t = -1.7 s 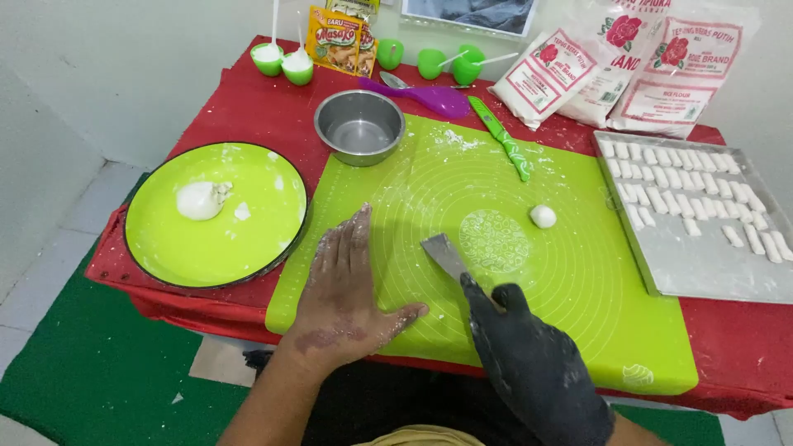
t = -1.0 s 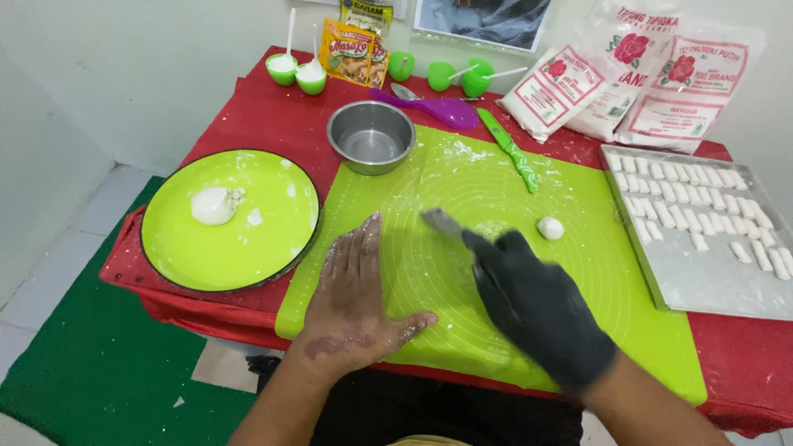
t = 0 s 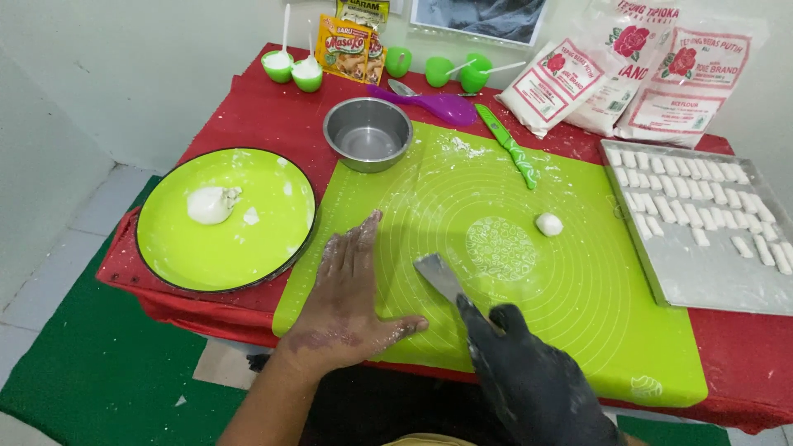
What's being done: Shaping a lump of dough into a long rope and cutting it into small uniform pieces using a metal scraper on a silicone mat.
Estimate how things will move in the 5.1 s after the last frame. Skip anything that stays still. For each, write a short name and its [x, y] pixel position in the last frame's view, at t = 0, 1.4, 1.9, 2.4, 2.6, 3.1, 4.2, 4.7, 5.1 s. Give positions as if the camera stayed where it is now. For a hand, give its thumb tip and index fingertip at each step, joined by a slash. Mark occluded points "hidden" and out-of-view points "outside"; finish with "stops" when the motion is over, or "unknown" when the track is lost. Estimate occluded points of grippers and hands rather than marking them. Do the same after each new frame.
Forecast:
metal scraper with wooden handle: [461, 300] hidden [465, 240] [496, 183] [566, 236] [579, 344] [525, 250] [511, 181] [508, 167]
left hand: [429, 324]/[377, 218] [454, 308]/[401, 219] [454, 310]/[401, 218] [454, 312]/[408, 224] [455, 315]/[410, 226] [512, 327]/[475, 224] stops

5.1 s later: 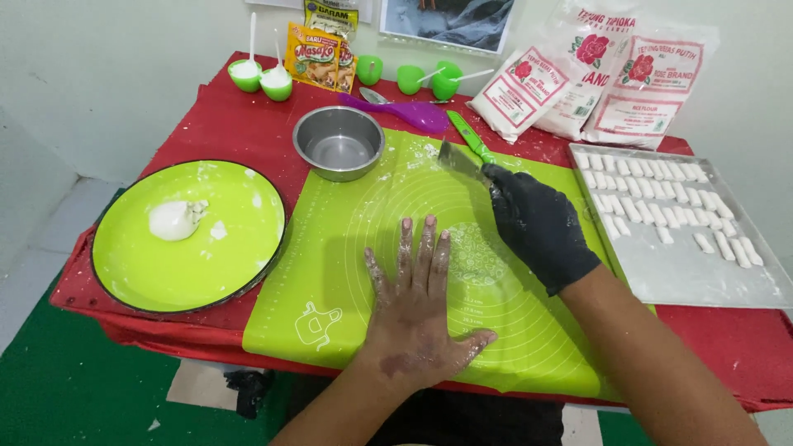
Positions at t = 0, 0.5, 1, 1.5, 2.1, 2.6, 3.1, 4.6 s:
metal scraper with wooden handle: [481, 173] [481, 182] [501, 175] [525, 162] [527, 165] stops
left hand: [495, 334]/[445, 232] [495, 333]/[448, 233] [495, 332]/[448, 234] [493, 322]/[451, 234] [454, 188]/[469, 148] [441, 195]/[460, 160] [439, 195]/[456, 159] [446, 191]/[462, 162]
right hand: [496, 188]/[485, 169] [499, 199]/[485, 178] [517, 190]/[509, 165] [539, 177]/[532, 154] [533, 180]/[528, 155] [534, 183]/[526, 158] [533, 185]/[524, 160] [540, 171]/[529, 169]

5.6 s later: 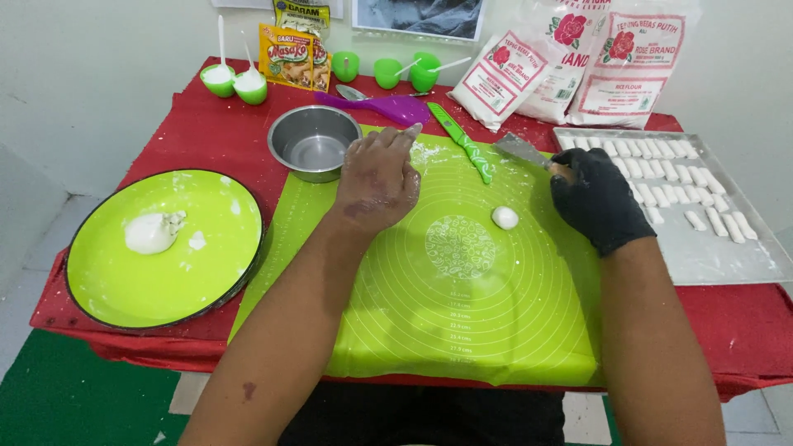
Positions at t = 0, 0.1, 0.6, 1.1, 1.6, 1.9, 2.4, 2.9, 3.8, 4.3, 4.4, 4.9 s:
metal scraper with wooden handle: [545, 162] [549, 162] [542, 175] [533, 180] stops
small white dough lump: [504, 218] [504, 218] [504, 218] [505, 215] [461, 209] [439, 215] [435, 221] [436, 223] [445, 229] [439, 230] [446, 236] [442, 215]
left hand: [418, 163]/[418, 138] [413, 165]/[420, 143] [431, 192]/[435, 174] [430, 182]/[432, 171] [422, 164]/[429, 139] [419, 155]/[422, 130] [414, 152]/[420, 122] [416, 152]/[421, 128] stops
right hand: [551, 171]/[555, 156] [555, 168]/[560, 152] [551, 187]/[551, 169] [492, 219]/[489, 199] [450, 216]/[439, 194] [439, 222]/[425, 205] [435, 233]/[424, 216] [433, 235]/[425, 213] [440, 237]/[434, 220] [445, 239]/[432, 228] [451, 241]/[444, 233] [442, 229]/[431, 208]

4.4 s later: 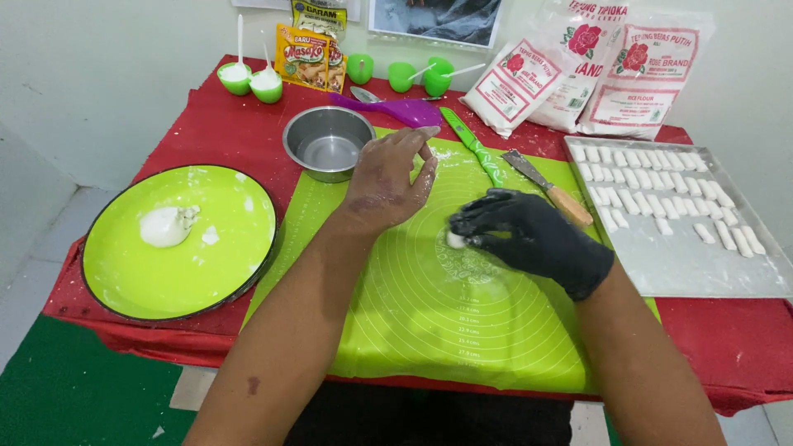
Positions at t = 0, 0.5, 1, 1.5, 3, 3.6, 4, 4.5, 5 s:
small white dough lump: [457, 239] [454, 218] [452, 230] [453, 225] [455, 235] [450, 224] [468, 241] [457, 227] [457, 230]
right hand: [462, 245]/[455, 237] [453, 232]/[443, 211] [467, 240]/[449, 228] [452, 235]/[441, 216] [465, 238]/[451, 230] [465, 221]/[442, 208] [465, 251]/[460, 225] [458, 233]/[448, 216] [478, 243]/[453, 229]

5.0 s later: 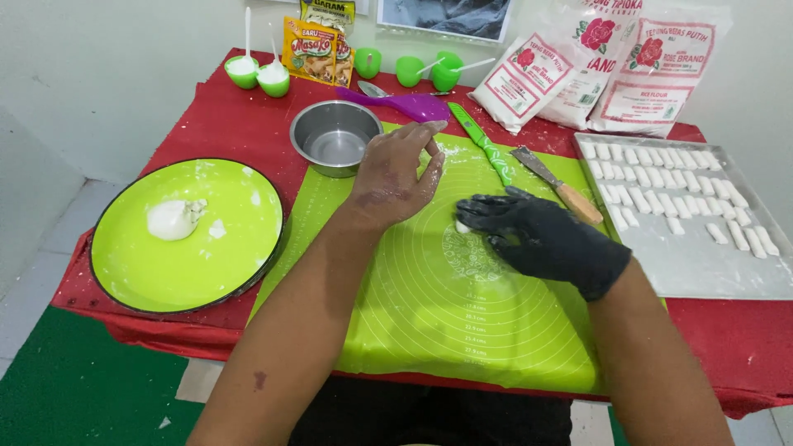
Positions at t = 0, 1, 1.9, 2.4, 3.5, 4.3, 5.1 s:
small white dough lump: [465, 227] [465, 231] [470, 223] [462, 212] hidden [499, 254] [448, 218]
left hand: [440, 153]/[443, 132] [440, 154]/[442, 130] [441, 153]/[442, 131] [442, 152]/[443, 127] [461, 174]/[457, 139] [424, 282]/[403, 226] [426, 281]/[392, 220]
right hand: [486, 240]/[461, 225] [481, 246]/[456, 224] [473, 226]/[463, 208] [468, 219]/[458, 199] [445, 246]/[436, 209] [527, 294]/[500, 260] [415, 169]/[399, 126]

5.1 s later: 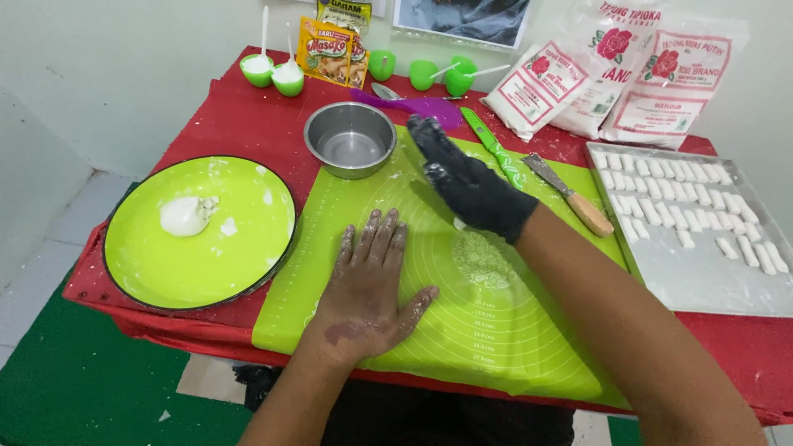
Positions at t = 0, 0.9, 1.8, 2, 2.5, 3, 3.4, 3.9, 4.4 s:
small white dough lump: [461, 223] hidden hidden [497, 264] [496, 266] [494, 269] [493, 271] hidden hidden
right hand: [430, 173]/[416, 129] [477, 305]/[459, 238] [496, 324]/[472, 253] [526, 330]/[506, 262] [411, 209]/[404, 162] [435, 262]/[421, 203] [523, 335]/[502, 270] [407, 207]/[408, 158] [425, 265]/[413, 203]

